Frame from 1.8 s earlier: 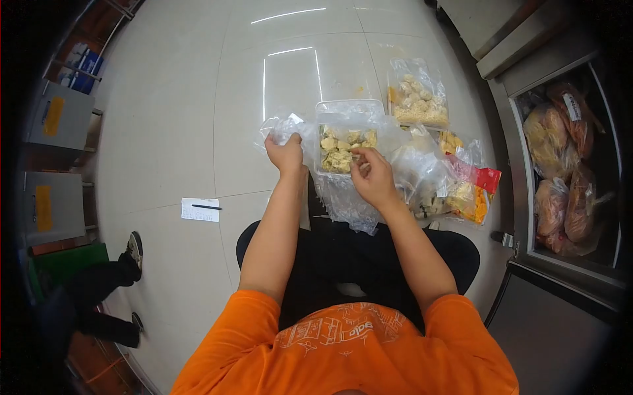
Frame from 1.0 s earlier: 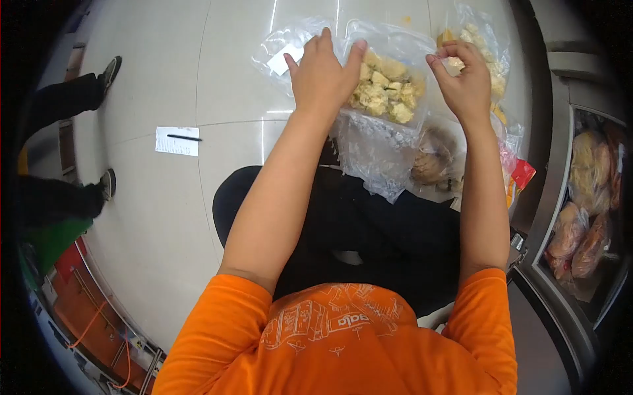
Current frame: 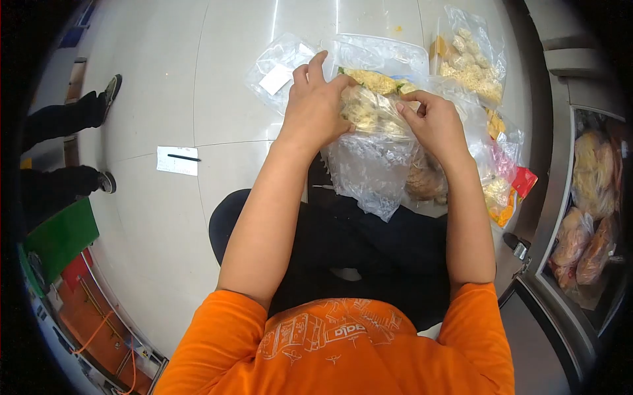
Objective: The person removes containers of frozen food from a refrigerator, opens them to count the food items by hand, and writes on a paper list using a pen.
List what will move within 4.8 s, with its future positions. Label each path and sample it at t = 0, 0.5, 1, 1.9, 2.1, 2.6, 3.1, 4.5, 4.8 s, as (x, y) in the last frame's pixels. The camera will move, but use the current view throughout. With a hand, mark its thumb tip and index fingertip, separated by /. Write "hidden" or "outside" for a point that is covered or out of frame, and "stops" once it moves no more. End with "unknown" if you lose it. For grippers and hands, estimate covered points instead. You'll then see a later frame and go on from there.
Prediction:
left hand: (346, 126)/(352, 81) (347, 123)/(356, 77) (351, 123)/(343, 61) (358, 95)/(356, 84) (352, 95)/(352, 69) (346, 94)/(346, 59) (346, 93)/(346, 59) (347, 90)/(329, 39) (340, 85)/(309, 40)
right hand: (401, 107)/(407, 98) (387, 111)/(389, 89) (386, 109)/(394, 77) (428, 79)/(439, 78) (409, 101)/(410, 88) (412, 124)/(400, 100) (413, 124)/(393, 97) (406, 111)/(380, 89) (418, 111)/(399, 93)

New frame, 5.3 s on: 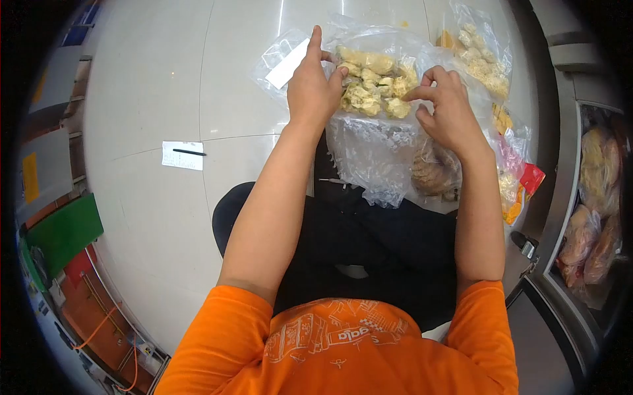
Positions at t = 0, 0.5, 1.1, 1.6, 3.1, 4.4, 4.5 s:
clear plastic container of yellow dumplings: (375, 85) (372, 82) (372, 78) (385, 96) stops
frosty plastic liner sheet: (372, 156) (372, 156) (372, 156) (383, 147) (384, 70) (403, 90) (398, 88)
left hand: (345, 71)/(313, 30) (345, 72)/(314, 29) (343, 70)/(315, 32) (361, 93)/(358, 89) (387, 98)/(375, 87) (343, 71)/(306, 43) (317, 61)/(288, 47)
right hand: (422, 107)/(411, 100) (379, 111)/(392, 101) (391, 91)/(402, 78) (453, 78)/(467, 81) (395, 102)/(402, 84) (356, 111)/(356, 69) (352, 111)/(353, 70)

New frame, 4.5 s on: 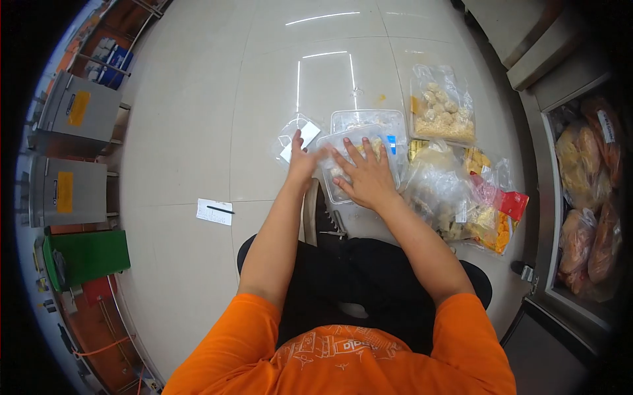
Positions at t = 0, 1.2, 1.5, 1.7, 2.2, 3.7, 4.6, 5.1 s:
clear plastic container of yellow dumplings: (362, 170) (362, 170) (362, 170) (362, 170) (359, 163) (358, 143) stops
clear lid with blue label: (385, 146) (359, 146) (365, 156) (364, 158) (360, 159) (359, 139) stops
black pen: (221, 209) (221, 209) (221, 209) (221, 209) (221, 209) (221, 209) (221, 209) (208, 196)
left hand: (314, 142)/(294, 131) (336, 179)/(352, 162) (350, 199)/(364, 181) (355, 187)/(355, 163) (327, 150)/(323, 143) (301, 179)/(288, 144) (176, 218)/(168, 214) (171, 216)/(179, 201)
right hand: (338, 178)/(335, 148) (354, 173)/(356, 144) (398, 142)/(404, 125) (390, 152)/(397, 131) (384, 156)/(395, 133) (349, 207)/(353, 167) (219, 216)/(216, 208) (210, 211)/(206, 203)

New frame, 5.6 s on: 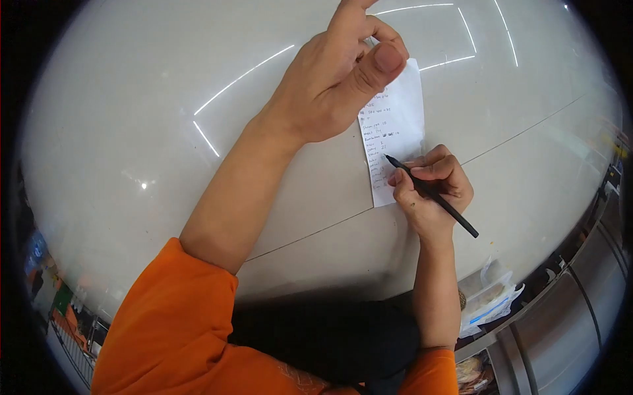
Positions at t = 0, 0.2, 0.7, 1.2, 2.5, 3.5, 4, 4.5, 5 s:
black pen: (432, 196) (427, 195) (427, 197) (432, 172) hidden (380, 201) stops
white paper list: (393, 133) (392, 132) (391, 132) (381, 147) (390, 175) stops
clear plastic container of rectangular pastries: hidden hidden hidden hidden hidden outside outside (482, 349) (482, 339)
clear lid with yellow tape: hidden hidden hidden hidden hidden hidden outside (487, 335) (485, 326)
left hand: (402, 43)/outside (394, 46)/outside (398, 39)/outside (426, 70)/(411, 5) (461, 373)/(495, 381) (470, 359)/(507, 362) outside/(461, 393) (491, 348)/(489, 337) (498, 334)/(493, 321)
right hand: (395, 172)/(416, 178) (392, 170)/(415, 178) (392, 169)/(415, 176) (419, 193)/(440, 171) outside outside outside (457, 362)/(462, 362) (506, 335)/(515, 331)

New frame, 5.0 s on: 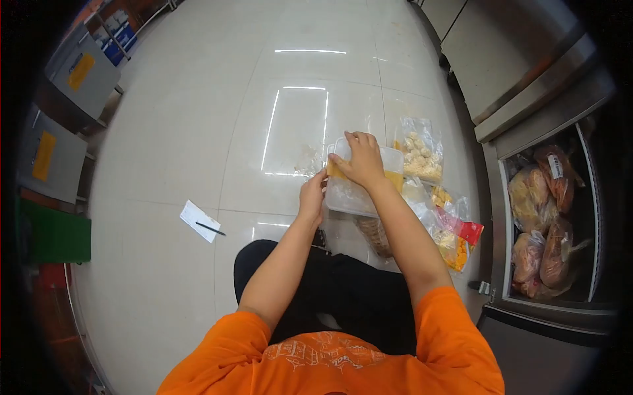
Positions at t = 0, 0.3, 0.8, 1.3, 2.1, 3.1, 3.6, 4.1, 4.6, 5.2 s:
clear lid with yellow tape: (364, 176) (366, 181) (367, 175) (391, 177) (453, 208) stops
clear plastic sheet holding pastries: hidden hidden hidden (358, 166) (369, 181) (370, 182) (361, 182) stops
left hand: (323, 170)/(331, 172) (309, 162)/(339, 164) (308, 163)/(339, 163) (342, 175)/(334, 163) (366, 221)/(365, 203) (347, 188)/(350, 165) (322, 190)/(321, 177) (323, 183)/(323, 170) (315, 171)/(317, 159) (353, 206)/(354, 191)
right hand: (335, 156)/(348, 142) (334, 148)/(344, 137) (340, 138)/(347, 133) (396, 139)/(402, 140) (411, 192)/(424, 186) (421, 204)/(413, 195) (412, 197)/(413, 191) (412, 197)/(414, 189) (415, 192)/(415, 186) (401, 189)/(406, 187)

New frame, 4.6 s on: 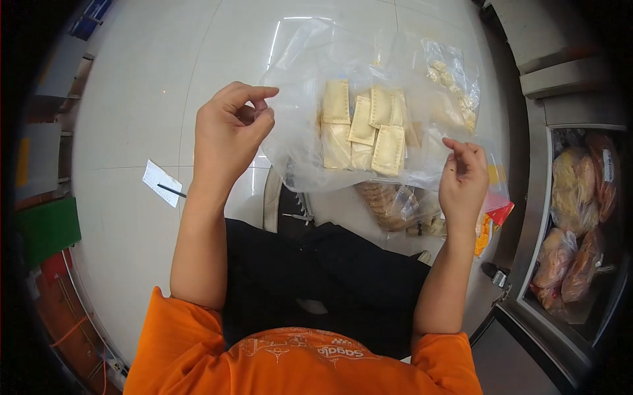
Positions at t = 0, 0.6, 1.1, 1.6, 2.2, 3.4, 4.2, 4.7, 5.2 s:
clear plastic sheet holding pastries: (361, 125) (362, 130) (372, 129) (373, 118) (373, 118) (368, 129) (368, 125) (375, 139) (374, 143)
left hand: (269, 112)/(273, 91) (340, 169)/(344, 143) (356, 144)/(356, 138) (345, 113)/(333, 107) (338, 105)/(334, 106) (334, 106)/(335, 105) (331, 103)/(333, 104) (330, 107)/(294, 69) (317, 89)/(299, 60)
right hand: (446, 153)/(446, 143) (423, 145)/(430, 143) (422, 142)/(424, 142) (425, 132)/(418, 133) (425, 157)/(422, 140) (414, 169)/(426, 142) (412, 167)/(435, 137) (435, 146)/(440, 145) (455, 139)/(469, 132)

